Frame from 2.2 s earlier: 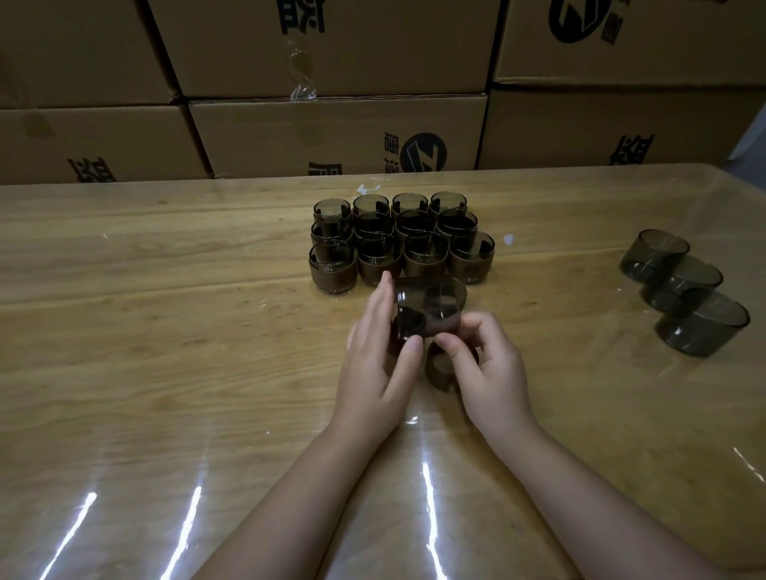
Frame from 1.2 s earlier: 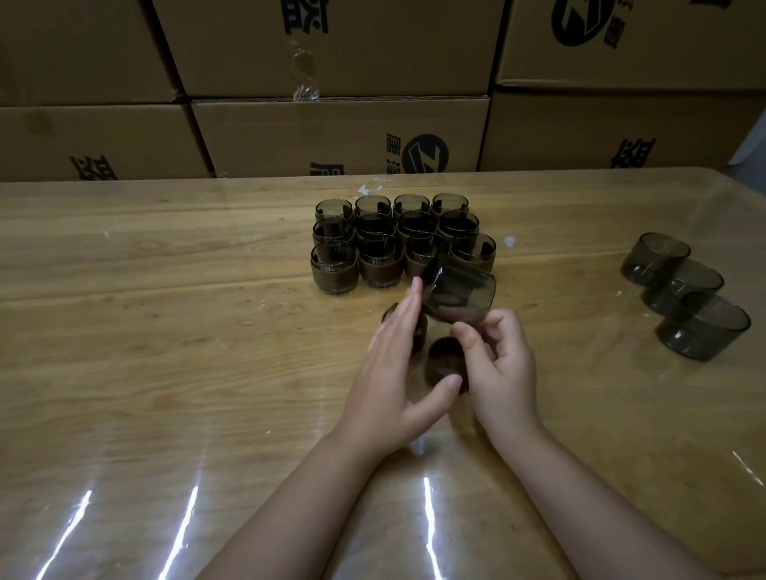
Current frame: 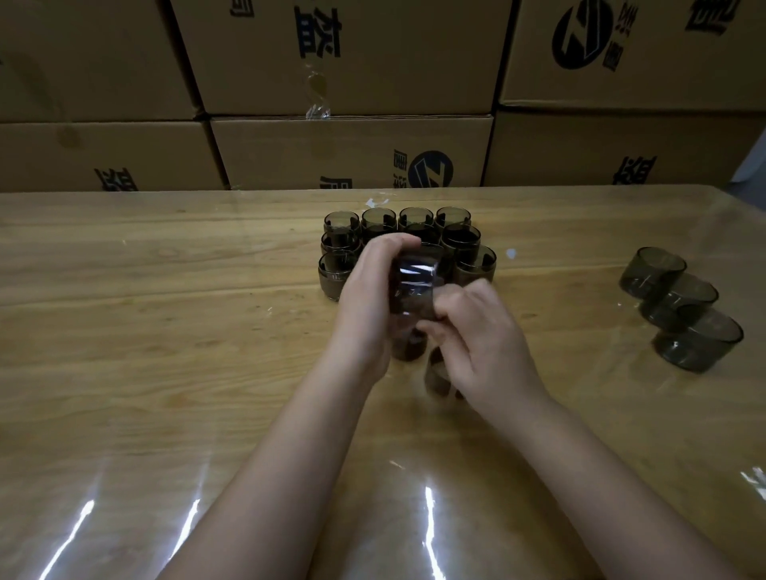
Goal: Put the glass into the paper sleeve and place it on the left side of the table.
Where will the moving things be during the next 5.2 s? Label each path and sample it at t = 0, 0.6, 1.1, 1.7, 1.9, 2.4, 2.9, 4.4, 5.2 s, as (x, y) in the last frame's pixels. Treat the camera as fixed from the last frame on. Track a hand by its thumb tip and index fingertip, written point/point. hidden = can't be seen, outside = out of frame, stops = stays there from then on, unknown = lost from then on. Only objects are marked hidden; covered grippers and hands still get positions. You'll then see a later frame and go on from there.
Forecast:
smoky glass cup: (418, 283) (438, 262) (425, 257) (400, 281) (407, 283) (387, 264) (416, 238) (428, 270) (412, 255)
brown paper sleeve: hidden hidden hidden hidden hidden hidden (444, 301) (443, 268) (417, 252)
left hand: (405, 241)/(429, 247) (418, 228)/(436, 231) (423, 231)/(434, 220) (375, 230)/(398, 229) (369, 234)/(386, 253) (331, 202)/(360, 207) (385, 231)/(429, 224) (426, 239)/(424, 235) (382, 228)/(391, 233)
right hand: (425, 317)/(428, 314) (426, 234)/(406, 221) (431, 218)/(408, 215) (404, 260)/(392, 260) (433, 247)/(427, 244) (413, 215)/(391, 251) (443, 219)/(411, 196) (442, 260)/(456, 263) (441, 213)/(404, 247)

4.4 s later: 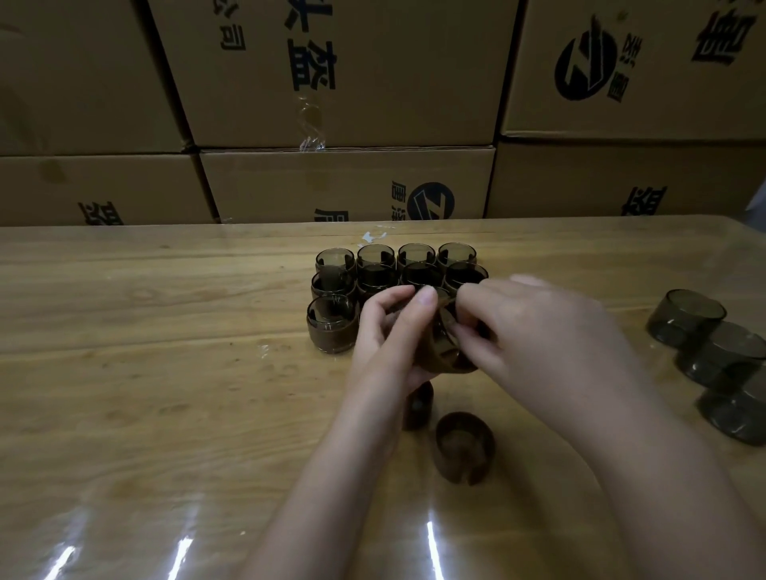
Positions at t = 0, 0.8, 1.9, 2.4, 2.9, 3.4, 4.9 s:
smoky glass cup: (433, 334) (413, 314) (424, 301) (421, 308) (420, 290) (405, 314) (399, 315)
brown paper sleeve: (452, 334) (419, 310) (424, 330) (412, 317) (422, 294) (404, 317) (400, 320)
left hand: (431, 300)/(427, 286) (376, 287)/(388, 283) (383, 274)/(446, 275) (405, 255)/(401, 267) (382, 272)/(408, 265) (359, 260)/(392, 295) (396, 314)/(379, 261)
right hand: (451, 323)/(468, 328) (449, 267)/(404, 303) (454, 269)/(433, 247) (448, 271)/(441, 239) (432, 300)/(402, 284) (421, 314)/(404, 257) (433, 307)/(415, 260)

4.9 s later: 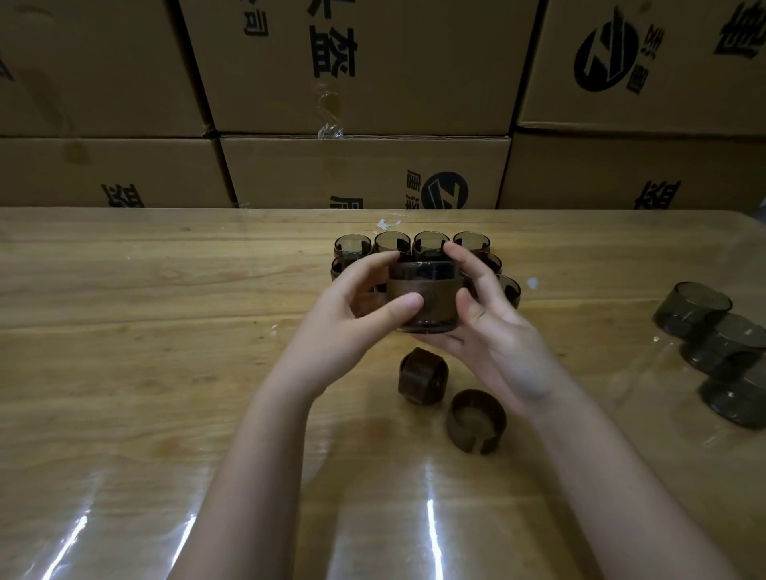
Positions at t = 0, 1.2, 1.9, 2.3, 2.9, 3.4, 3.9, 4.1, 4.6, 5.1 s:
smoky glass cup: (424, 295) (351, 334) (352, 344) stops
smoky glass cup: (737, 391) (737, 391) (737, 391) outside (551, 335) (452, 383) (428, 375) (422, 368) (456, 407) (416, 376)
brown paper sleeve: (425, 300) (351, 343) (353, 360) stops
left hand: (423, 294)/(405, 246) (368, 349)/(336, 299) (372, 370)/(374, 374) (409, 423)/(409, 448) (415, 402)/(429, 405) (433, 404)/(440, 360) (425, 404)/(427, 356) (431, 406)/(397, 342) (444, 437)/(439, 365) (410, 395)/(395, 350)
right hand: (457, 289)/(439, 245) (449, 342)/(430, 342) (511, 355)/(488, 353) (685, 407)/(705, 384) (536, 403)/(528, 368) (487, 442)/(464, 422) (464, 437)/(477, 360) (457, 442)/(465, 365) (506, 418)/(491, 348) (458, 451)/(451, 373)

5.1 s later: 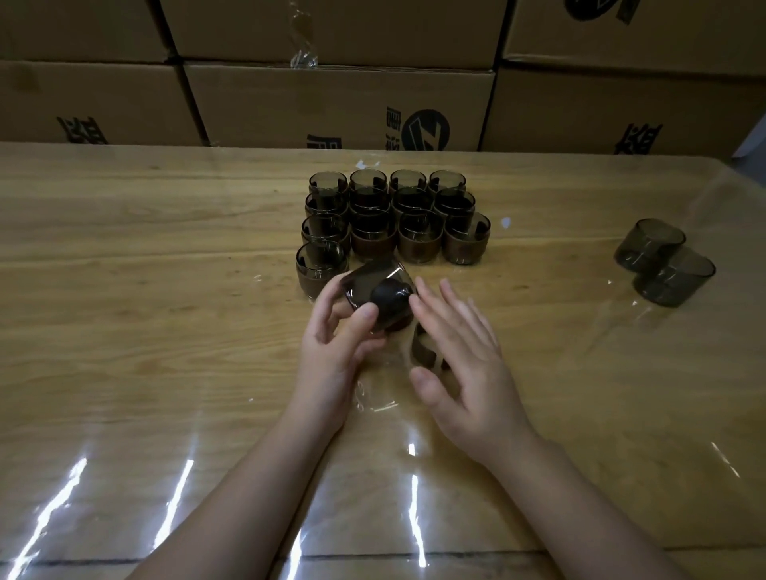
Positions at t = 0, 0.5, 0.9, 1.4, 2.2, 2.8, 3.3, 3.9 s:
smoky glass cup: (379, 292) (399, 319) (369, 293) (395, 312) (436, 299) (416, 321) (394, 347) (412, 318)
left hand: (374, 311)/(363, 274) (381, 319)/(389, 295) (351, 296)/(362, 280) (385, 320)/(380, 289) (422, 336)/(400, 288) (413, 331)/(386, 280) (387, 328)/(389, 285) (405, 328)/(402, 290)
right hand: (412, 352)/(412, 290) (436, 332)/(430, 275) (408, 346)/(411, 291) (416, 344)/(424, 281) (430, 335)/(467, 283) (411, 351)/(439, 293) (391, 378)/(410, 312) (416, 343)/(434, 290)

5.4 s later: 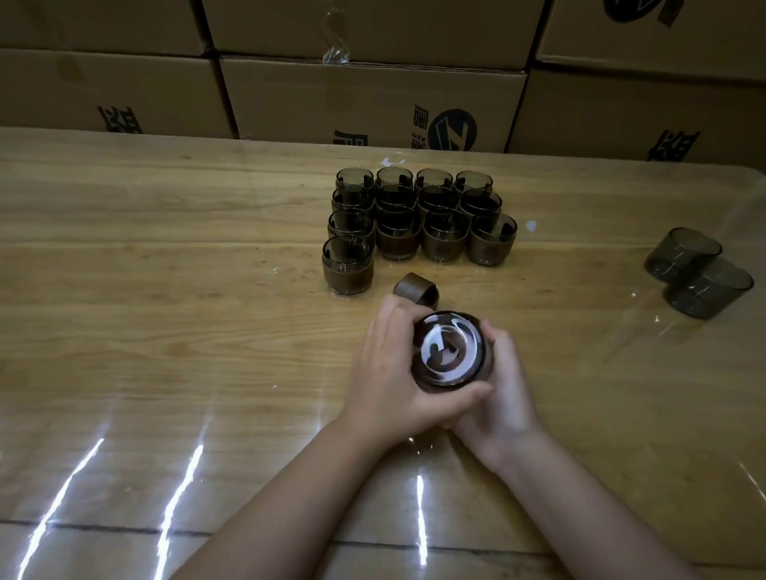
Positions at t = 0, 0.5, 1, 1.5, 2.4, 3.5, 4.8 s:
smoky glass cup: (450, 350) (386, 314) (415, 316) (427, 322) (440, 341) (445, 351) (454, 332)
brown paper sleeve: (469, 351) (469, 351) (471, 322) (510, 323) (472, 353) (453, 354) (464, 333)
left hand: (488, 374)/(435, 314) (388, 300)/(396, 298) (446, 332)/(424, 292) (442, 330)/(430, 291) (450, 346)/(443, 300) (443, 336)/(447, 310) (442, 325)/(435, 290)
right hand: (473, 317)/(424, 341) (506, 301)/(493, 298) (499, 343)/(466, 325) (519, 302)/(490, 325) (470, 336)/(466, 316) (475, 317)/(450, 338) (492, 312)/(447, 310)

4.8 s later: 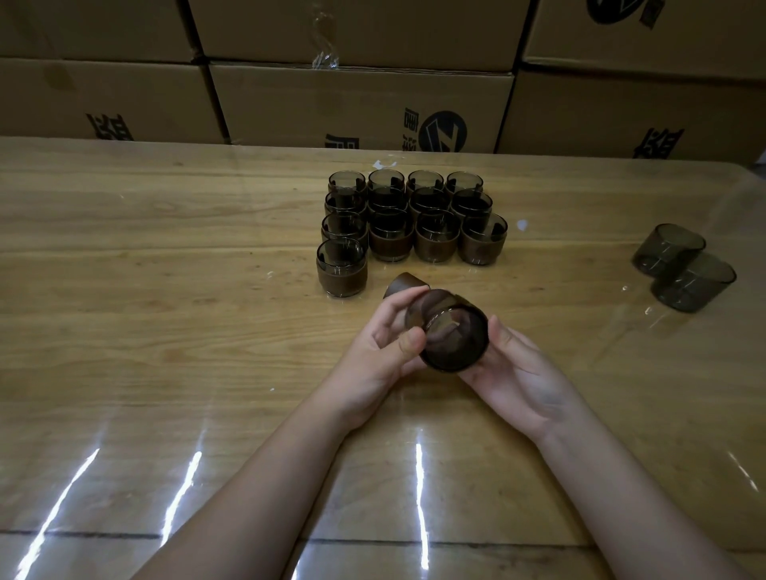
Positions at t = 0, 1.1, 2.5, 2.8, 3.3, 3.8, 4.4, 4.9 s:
smoky glass cup: (448, 331) (431, 327) (440, 319) (439, 319) (449, 323) (481, 299) (504, 293) (484, 272)
brown paper sleeve: (450, 331) (439, 334) (440, 321) (439, 320) (449, 334) (479, 311) (497, 295) (485, 270)
nested brown paper sleeves: (405, 288) (405, 288) (405, 288) (405, 288) (405, 288) (413, 301) (434, 316) (453, 339)
left hand: (435, 324)/(428, 290) (443, 342)/(430, 289) (431, 342)/(424, 287) (432, 343)/(425, 291) (444, 359)/(423, 280) (409, 326)/(397, 283) (426, 333)/(422, 283) (458, 346)/(462, 306)
right hand: (484, 311)/(440, 310) (440, 339)/(440, 322) (460, 332)/(464, 284) (459, 331)/(465, 285) (429, 334)/(463, 277) (463, 322)/(504, 267) (486, 306)/(511, 303) (489, 263)/(488, 276)

